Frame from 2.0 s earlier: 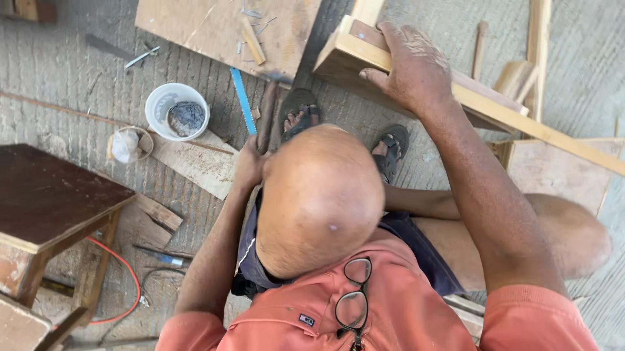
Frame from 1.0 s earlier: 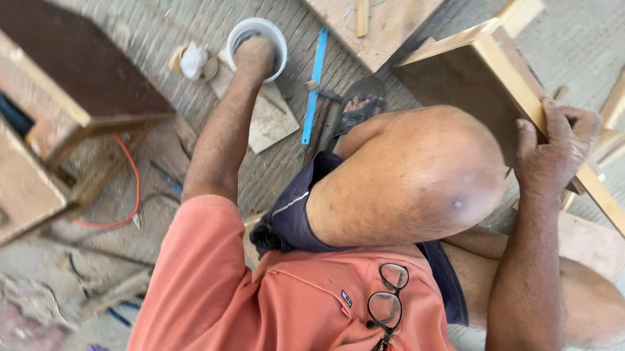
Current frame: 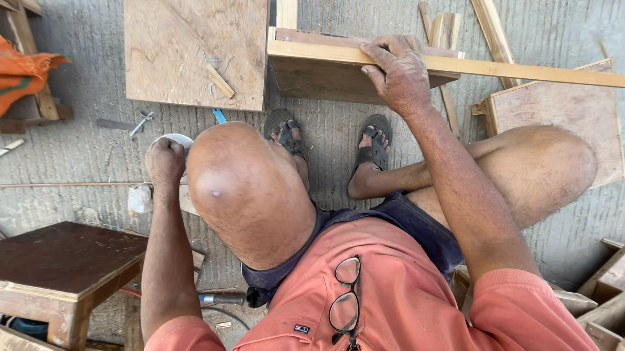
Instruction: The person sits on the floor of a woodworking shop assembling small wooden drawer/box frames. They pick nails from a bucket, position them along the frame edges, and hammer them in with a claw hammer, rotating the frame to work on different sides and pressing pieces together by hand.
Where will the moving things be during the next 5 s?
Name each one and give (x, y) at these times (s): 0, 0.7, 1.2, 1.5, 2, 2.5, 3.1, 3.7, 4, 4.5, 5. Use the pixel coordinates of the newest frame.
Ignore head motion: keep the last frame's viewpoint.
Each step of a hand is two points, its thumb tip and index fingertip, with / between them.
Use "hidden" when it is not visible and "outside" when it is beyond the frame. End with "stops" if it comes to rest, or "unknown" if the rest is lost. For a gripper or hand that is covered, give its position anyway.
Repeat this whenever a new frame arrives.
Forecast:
wooden drawer frame with long edge strip: (359, 66) (354, 62) (351, 66) (351, 66) (353, 66) (352, 73) (345, 72) (348, 72) (353, 75) (360, 79) (364, 75)
small metal nail: hidden hidden hidden hidden hidden (352, 55) (339, 53) (355, 55) (367, 57) (378, 65) (374, 64)
left hand: (174, 139)/(173, 142) (210, 53)/(220, 71) (273, 94)/(281, 99) (267, 92)/(275, 96) (330, 66)/(327, 64) (349, 60)/(347, 53) (339, 61)/(338, 56) (230, 166)/(209, 152) (176, 162)/(177, 160) (274, 197)/(274, 194) (269, 194)/(266, 189)
right hand: (364, 72)/(365, 48) (358, 65)/(359, 44) (354, 67)/(354, 46) (353, 69)/(354, 48) (363, 65)/(360, 45) (356, 59)/(355, 41) (341, 58)/(344, 51) (357, 55)/(357, 56) (370, 57)/(372, 54) (381, 65)/(387, 60) (375, 64)/(382, 60)

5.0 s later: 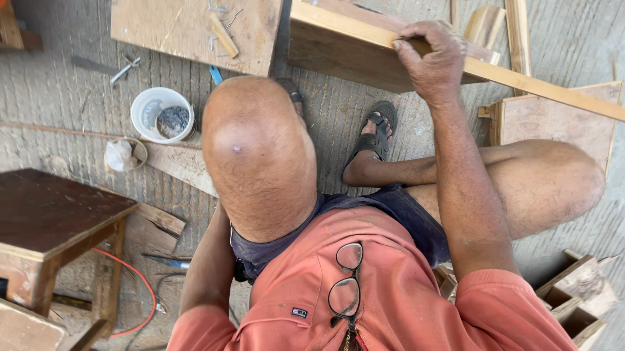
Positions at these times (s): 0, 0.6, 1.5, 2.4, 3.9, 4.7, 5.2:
hammer with wooden handle: hidden (114, 90) (351, 81) (320, 90) (313, 83) (317, 102) (135, 118)
wooden drawer frame with long edge strip: (383, 51) (379, 48) (376, 53) (372, 54) (360, 61) (367, 58) (367, 56)
small metal nail: (396, 41) (366, 33) (364, 38) hidden hidden hidden hidden
left hand: (261, 163)/(258, 157) (165, 158)/(145, 123) (341, 133)/(329, 109) (318, 126)/(313, 107) (324, 163)/(317, 120) (318, 145)/(310, 127) (156, 191)/(152, 171)
right hand: (397, 41)/(405, 37) (367, 36)/(375, 26) (357, 43)/(369, 10) (355, 59)/(367, 32) (356, 78)/(371, 31) (360, 74)/(378, 35) (352, 80)/(365, 15)

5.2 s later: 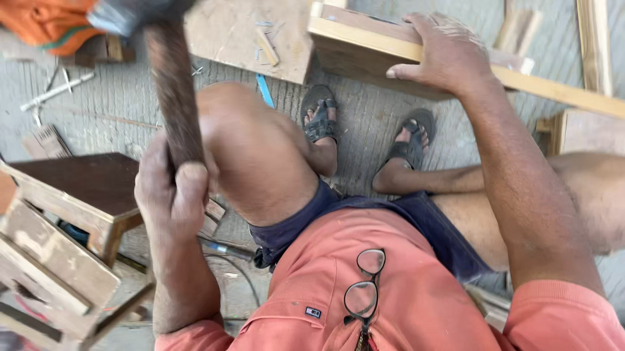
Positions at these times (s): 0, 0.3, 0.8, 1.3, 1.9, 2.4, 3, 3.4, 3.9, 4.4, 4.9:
hammer with wooden handle: (176, 93) (243, 120) (293, 124) (293, 124) (293, 124) (293, 124) (293, 124) (293, 124) (293, 124) (293, 124) (255, 103)
wooden drawer frame with long edge strip: (405, 57) (413, 50) (415, 45) (411, 52) (408, 55) (409, 60) (403, 59) (404, 58) (401, 58) (403, 54) (411, 59)
small metal nail: hidden hidden hidden hidden hidden hidden (425, 35) (428, 33) (431, 42) (433, 50) (450, 57)
left hand: (191, 159)/(192, 144) (254, 134)/(249, 129) (267, 68)/(267, 69) (269, 52)/(261, 54) outside (416, 23)/(418, 33) (409, 41)/(426, 21) (418, 36)/(432, 21) (422, 43)/(439, 23) outside (305, 144)/(301, 142)
right hand: (389, 80)/(406, 16) (409, 58)/(406, 5) (427, 58)/(426, 10) (419, 66)/(423, 13) (414, 61)/(421, 27) outside (433, 45)/(435, 30) (435, 44)/(437, 33) (420, 50)/(429, 38) (433, 54)/(437, 49) (450, 60)/(452, 55)

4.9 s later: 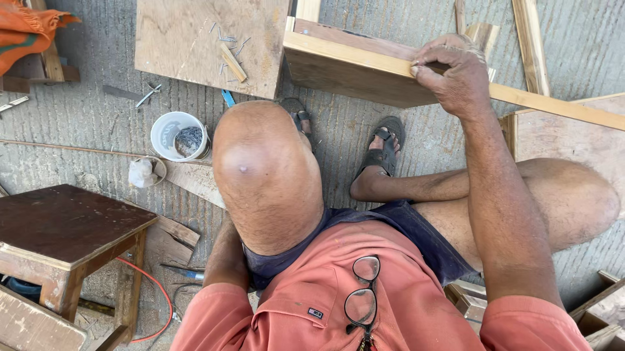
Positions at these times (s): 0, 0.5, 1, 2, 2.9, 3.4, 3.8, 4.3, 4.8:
hammer with wooden handle: (225, 116) (149, 90) (354, 95) (362, 100) (364, 101) (365, 93) (364, 84) (335, 101) (333, 99)
wooden drawer frame with long edge strip: (379, 70) (373, 68) (369, 68) (373, 70) (365, 71) (365, 70) (361, 67) (382, 67) (368, 68)
small metal nail: (413, 67) (404, 63) (390, 63) (391, 67) hidden hidden hidden hidden hidden
left hand: (277, 155)/(272, 153) (167, 125)/(157, 107) (340, 157)/(340, 142) (348, 154)/(342, 127) (345, 156)/(345, 146) (335, 164)/(333, 166) (343, 154)/(342, 152) (329, 165)/(322, 146) (325, 156)/(320, 137)
right hand: (414, 70)/(415, 65) (406, 69)/(407, 67) (392, 68)/(396, 65) (393, 73)/(396, 65) (400, 56)/(410, 18) (400, 52)/(415, 13) (393, 50)/(409, 11) (433, 98)/(439, 49) (439, 97)/(436, 59)

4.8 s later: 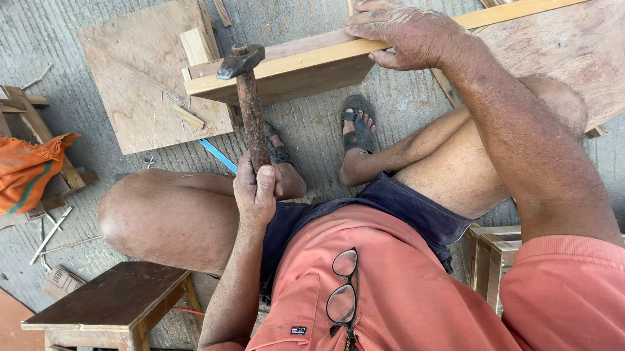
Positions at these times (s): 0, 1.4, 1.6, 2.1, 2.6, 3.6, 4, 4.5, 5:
hammer with wooden handle: (251, 115) (247, 130) (253, 110) (264, 109) (222, 143) (260, 176) (252, 186) hidden hidden
wooden drawer frame with long edge strip: (288, 68) (284, 74) (285, 74) (288, 71) (292, 68) (317, 49) (305, 55) (301, 69) (275, 81)
left hand: (267, 167)/(267, 150) (283, 165)/(277, 150) (269, 179)/(270, 169) (273, 163)/(257, 142) (239, 203)/(230, 180) (267, 189)/(267, 187) (195, 122)/(198, 125) (204, 114)/(202, 118) (121, 136)/(126, 131)
right hand: (373, 61)/(349, 28) (325, 76)/(324, 33) (324, 78)/(322, 34) (323, 79)/(320, 34) (320, 77)/(286, 38) (349, 59)/(322, 16) (366, 50)/(335, 2) (401, 55)/(381, 12) (316, 121)/(312, 105)

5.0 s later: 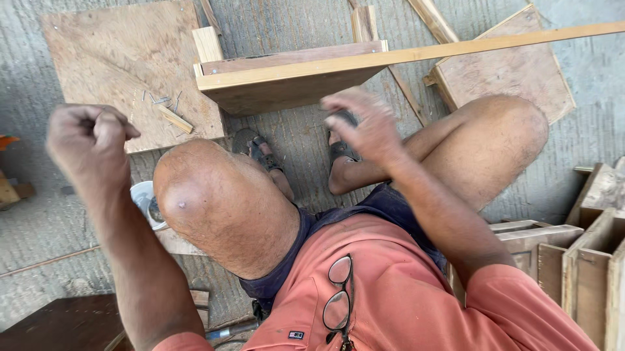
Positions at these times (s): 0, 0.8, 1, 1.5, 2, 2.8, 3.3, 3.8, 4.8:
hammer with wooden handle: hidden hidden hidden hidden hidden (179, 118) (348, 93) (345, 85) (319, 107)
wooden drawer frame with long edge strip: (291, 80) (291, 80) (284, 80) (284, 81) (283, 82) (288, 79) (283, 80) (283, 81) (269, 85)
small metal nail: hidden hidden (390, 54) (383, 55) (379, 60) (361, 58) (359, 62) (360, 65) hidden
left hand: (108, 127)/(116, 122) (245, 204)/(230, 192) (102, 230)/(106, 220) (242, 210)/(243, 211) (247, 215)/(245, 216) (250, 181)/(223, 144) (335, 154)/(316, 116) (329, 150)/(309, 116) (312, 159)/(293, 130)
right hand: (330, 121)/(328, 105) (363, 123)/(364, 125) (393, 55)/(395, 52) (386, 56)/(390, 54) (381, 61)/(387, 57) (363, 62)/(367, 49) (358, 66)/(369, 35) (356, 67)/(367, 38) (361, 81)/(353, 45)

